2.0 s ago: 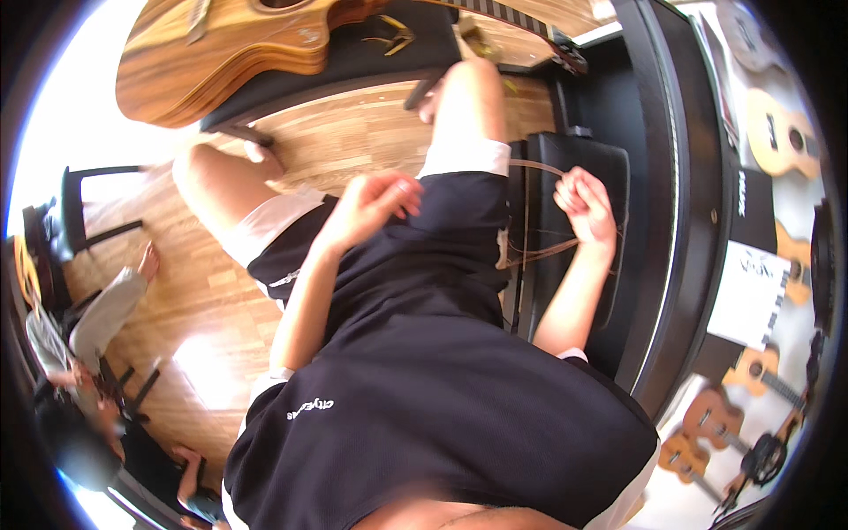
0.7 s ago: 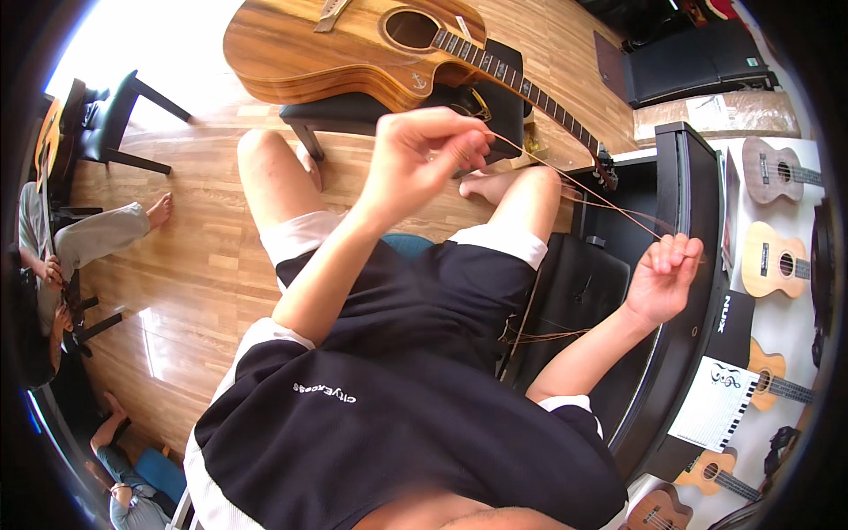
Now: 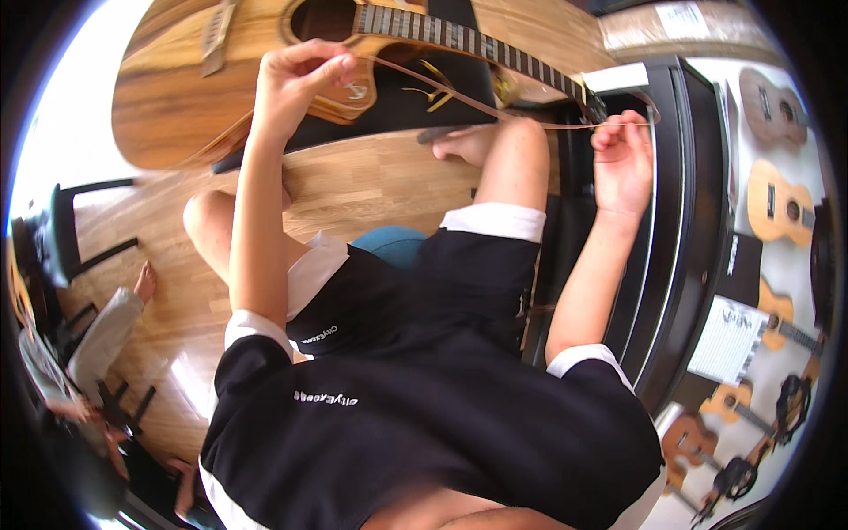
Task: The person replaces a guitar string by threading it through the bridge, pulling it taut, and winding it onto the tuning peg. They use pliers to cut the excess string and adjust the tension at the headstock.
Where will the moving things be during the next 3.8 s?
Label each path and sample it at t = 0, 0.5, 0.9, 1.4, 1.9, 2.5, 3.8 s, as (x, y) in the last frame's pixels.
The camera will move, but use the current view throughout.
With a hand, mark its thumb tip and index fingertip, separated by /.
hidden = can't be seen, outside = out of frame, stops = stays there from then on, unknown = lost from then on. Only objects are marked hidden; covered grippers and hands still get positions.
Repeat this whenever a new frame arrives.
bronze guitar string: (543, 126) (588, 191) (553, 213) (555, 230) (563, 231) (564, 229) (549, 237)
small black bridge pin: hidden hidden hidden hidden (599, 254) (616, 228) (597, 242)
left hand: (347, 64)/(350, 61) (429, 159)/(429, 167) (431, 165)/(432, 162) (432, 166)/(431, 164) (433, 164)/(430, 163) (433, 163)/(432, 162) (423, 157)/(424, 154)
right hand: (632, 126)/(622, 115) (546, 211)/(542, 208) (539, 227)/(532, 225) (593, 260)/(593, 253) (598, 248)/(595, 253) (616, 233)/(614, 227) (595, 246)/(600, 242)

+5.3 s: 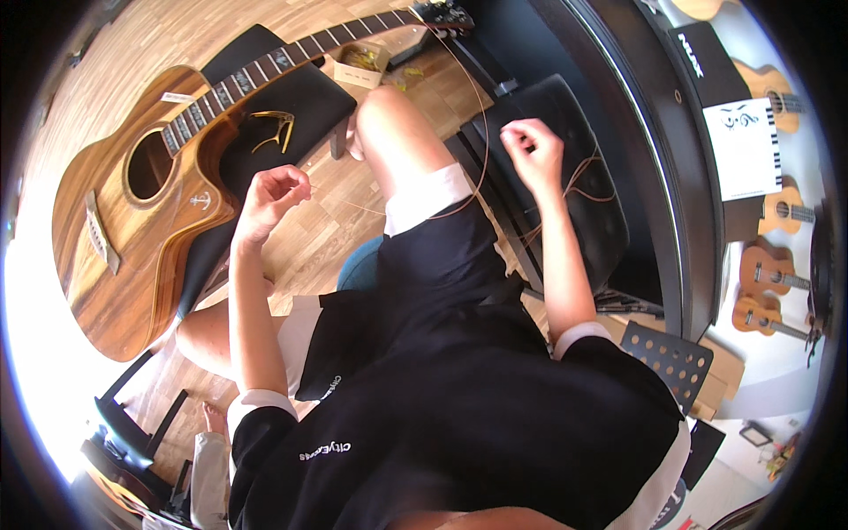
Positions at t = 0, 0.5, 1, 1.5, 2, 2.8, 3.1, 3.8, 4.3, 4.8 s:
bronze guitar string: (486, 139) (490, 142) (478, 128) (283, 179) hidden (90, 174) (94, 170) (103, 161) (110, 154) (114, 151)
small black bridge pin: (504, 130) hidden hidden hidden hidden (85, 178) (102, 211) (98, 207) hidden hidden
left hand: (308, 190)/(308, 191) (288, 183)/(287, 189) (294, 181)/(292, 185) (150, 167)/(149, 176) (88, 223)/(86, 222) (95, 222)/(100, 221) (98, 223)/(96, 216) (89, 225)/(85, 222) (85, 237)/(83, 231) (87, 233)/(84, 235)
right hand: (506, 136)/(507, 131) (536, 135)/(536, 131) (541, 132)/(545, 126) (311, 147)/(307, 159) unknown

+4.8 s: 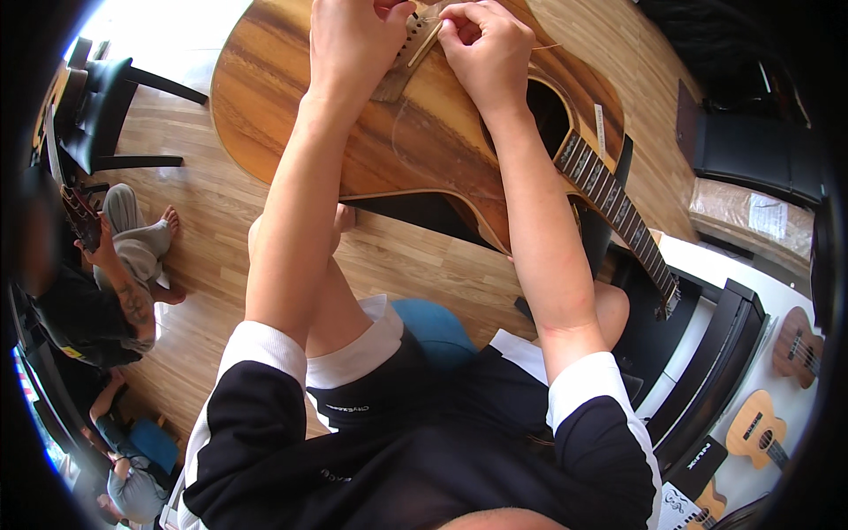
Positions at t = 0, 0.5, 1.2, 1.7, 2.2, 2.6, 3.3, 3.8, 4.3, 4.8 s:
bronze guitar string: (546, 46) (554, 51) (568, 53) (558, 56) (556, 56) (557, 56) (557, 58) (556, 53) hidden hidden
cream guitar bridge saddle: (424, 45) (433, 36) (458, 25) (434, 38) (428, 37) (432, 38) (418, 48) (421, 55) (427, 54) (415, 50)
right hand: (451, 18)/(451, 11) (421, 48)/(453, 10) (442, 46)/(475, 14) (422, 61)/(457, 18) (414, 52)/(454, 8) (416, 54)/(460, 15) (419, 52)/(456, 16) (461, 32)/(448, 22) (463, 26)/(452, 19) (451, 20)/(444, 13)

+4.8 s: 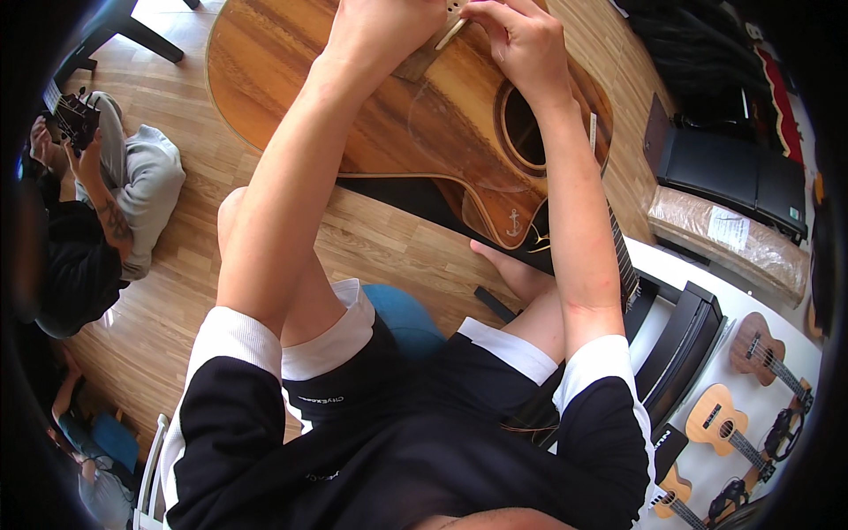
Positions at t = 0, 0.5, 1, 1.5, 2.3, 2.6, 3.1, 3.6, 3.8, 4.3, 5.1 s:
small black bridge pin: hidden hidden hidden hidden hidden hidden hidden hidden hidden (458, 6) outside
right hand: (478, 12)/(473, 3) (480, 11)/(472, 5) (481, 18)/(470, 9) (491, 4)/outside (485, 10)/(488, 8) (480, 6)/(483, 6) outside/(483, 15) (476, 1)/(481, 11) (475, 2)/(478, 7) outside/(478, 2) outside/(615, 2)

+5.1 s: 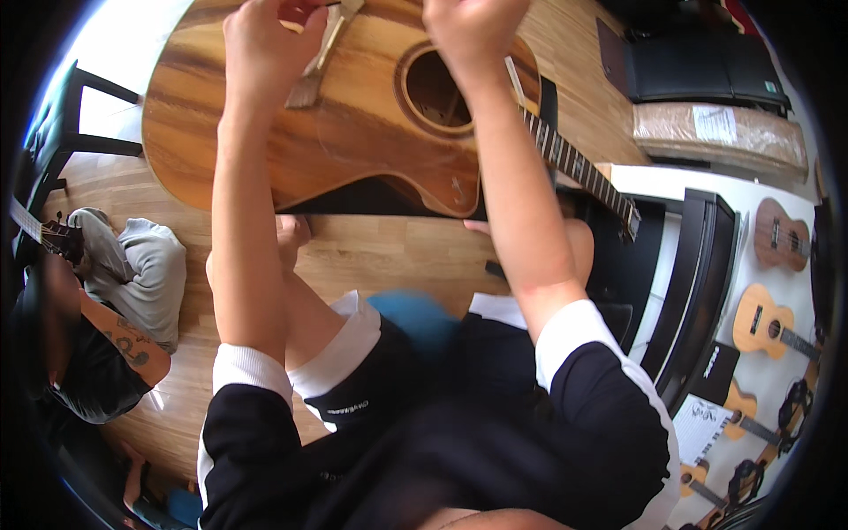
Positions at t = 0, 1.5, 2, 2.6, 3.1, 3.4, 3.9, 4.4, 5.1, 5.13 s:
bronze guitar string: hidden (602, 404) (572, 370) (576, 340) (574, 266) (559, 238) (613, 205) (613, 199) (620, 199) (620, 199)
left hand: (325, 6)/outside (510, 225)/(520, 211) (565, 365)/(557, 371) (424, 380)/(413, 382) (325, 359)/(322, 366) (306, 328)/(302, 322) (624, 218)/(628, 208) (632, 187)/(626, 185) (623, 198)/(622, 192) (623, 199)/(623, 193)
right hand: outside (510, 444)/(520, 444) (535, 429)/(544, 428) (629, 307)/(622, 297) (654, 225)/(645, 232) (640, 197)/(633, 194) (631, 198)/(621, 197) (642, 226)/(640, 219) (628, 204)/(627, 203) (627, 204)/(625, 203)

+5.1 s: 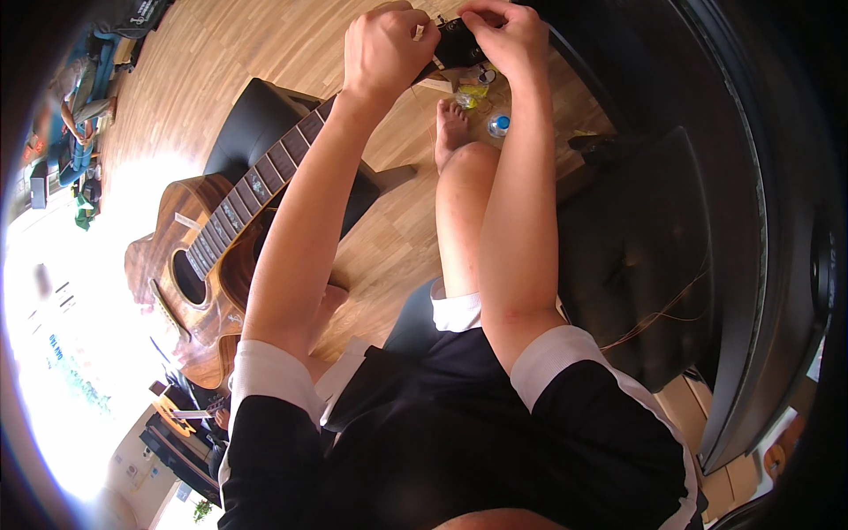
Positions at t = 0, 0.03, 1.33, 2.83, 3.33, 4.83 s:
bronze guitar string: (444, 26) (444, 26) (456, 24) (471, 44) (465, 35) (416, 77)
left hand: (435, 26)/(427, 22) (436, 26)/(428, 21) (445, 37)/(446, 17) (479, 55)/(468, 45) (463, 39)/(455, 36) (450, 24)/(458, 12)
right hand: (469, 10)/(472, 10) (469, 12)/(471, 12) (481, 12)/(492, 9) (473, 14)/(479, 16) (472, 14)/(478, 12) (474, 23)/(476, 23)

